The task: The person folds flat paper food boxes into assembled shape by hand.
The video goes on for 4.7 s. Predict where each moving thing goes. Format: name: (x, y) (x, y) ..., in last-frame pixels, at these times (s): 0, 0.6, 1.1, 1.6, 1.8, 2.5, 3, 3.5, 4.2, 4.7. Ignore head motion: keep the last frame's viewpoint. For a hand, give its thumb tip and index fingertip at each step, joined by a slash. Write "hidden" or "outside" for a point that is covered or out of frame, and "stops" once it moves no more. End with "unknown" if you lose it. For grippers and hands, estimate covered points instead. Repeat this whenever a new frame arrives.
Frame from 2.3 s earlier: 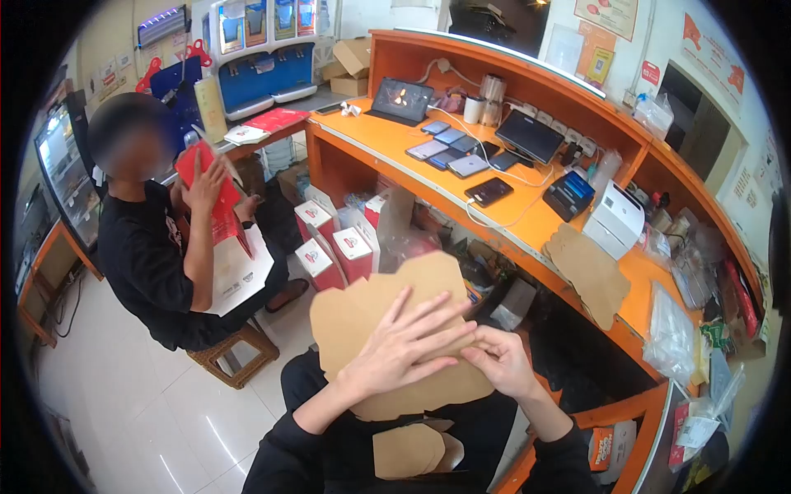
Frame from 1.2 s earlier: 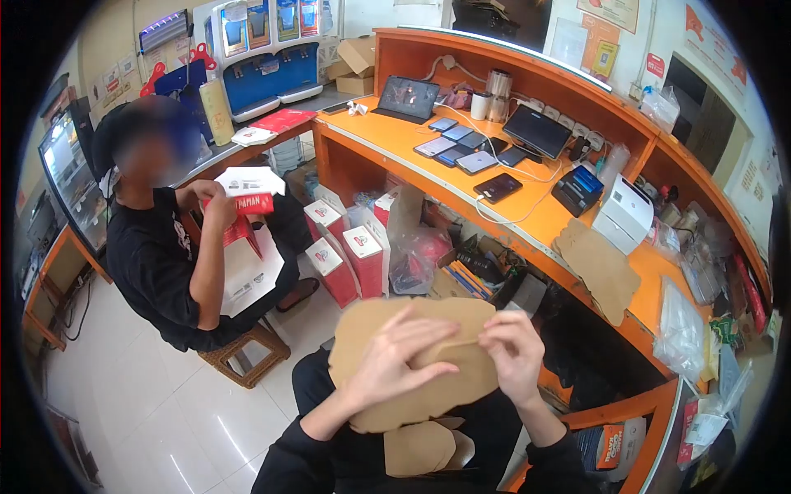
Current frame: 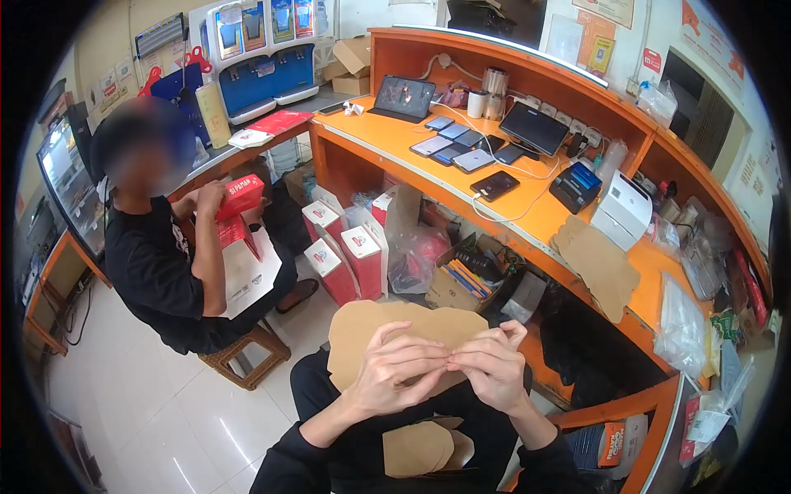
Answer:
brown kraft paper food box: (408, 346) (415, 327) (395, 323) (432, 359) (434, 347) (415, 341) (433, 337) (401, 327) (435, 323) (411, 327)
left hand: (438, 369)/(447, 362) (380, 316)/(370, 304) (433, 357)/(438, 320) (443, 359)/(452, 342) (445, 351)/(454, 324) (438, 361)/(445, 320) (397, 323)/(400, 327) (363, 312)/(360, 297) (402, 326)/(403, 319) (389, 347)/(395, 340)
right hand: (454, 363)/(454, 364) (440, 352)/(433, 344) (431, 355)/(431, 356) (443, 357)/(445, 348) (448, 350)/(461, 329) (437, 355)/(445, 353) (459, 326)/(477, 311) (446, 346)/(441, 338) (454, 313)/(467, 300) (452, 332)/(457, 301)

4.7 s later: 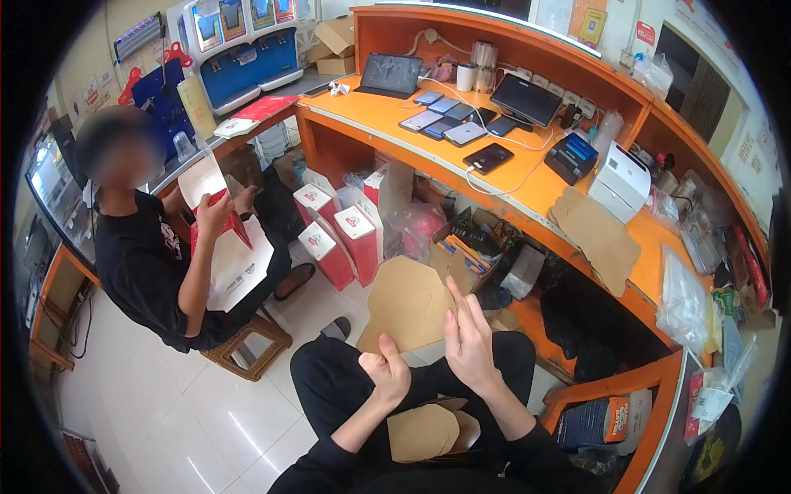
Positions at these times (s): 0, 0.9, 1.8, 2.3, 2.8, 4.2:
brown kraft paper food box: (408, 309) (419, 351) (424, 346) (421, 345) (426, 341) (417, 340)
left hand: (386, 331)/(392, 323) (420, 345)/(416, 326) (411, 342)/(417, 323) (401, 333)/(405, 315) (359, 383)/(406, 331) (443, 396)/(445, 380)
right hand: (451, 312)/(454, 280) (461, 333)/(440, 326) (439, 358)/(439, 314) (441, 390)/(432, 369) (467, 383)/(474, 368) (464, 360)/(448, 290)

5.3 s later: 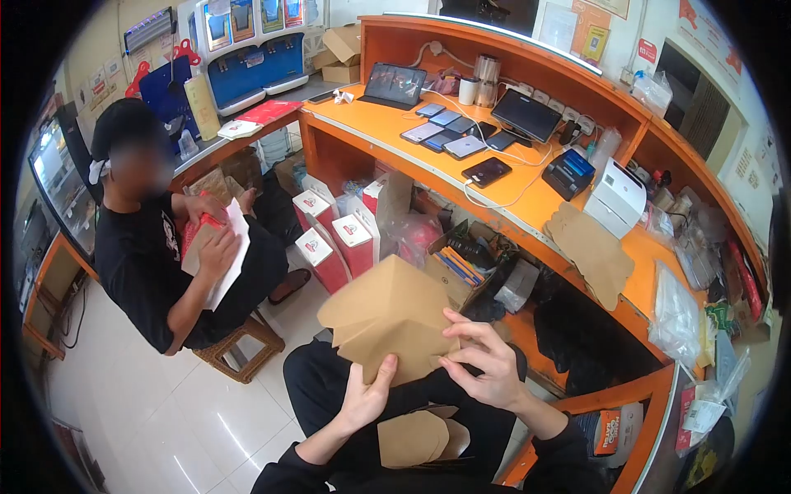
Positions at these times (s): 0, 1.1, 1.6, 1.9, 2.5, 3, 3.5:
brown kraft paper food box: (389, 321) (442, 373) (423, 381) (429, 372) (434, 383) (433, 382) (451, 360)
left hand: (395, 356)/(396, 343) (458, 357)/(443, 358) (435, 354)/(431, 365) (421, 355)/(433, 356) (435, 375)/(439, 365) (427, 376)/(435, 366) (446, 365)/(441, 310)
right hand: (440, 367)/(450, 364) (460, 357)/(451, 347) (442, 359)/(433, 350) (461, 359)/(459, 344) (465, 377)/(449, 372) (455, 372)/(448, 347) (467, 380)/(471, 316)

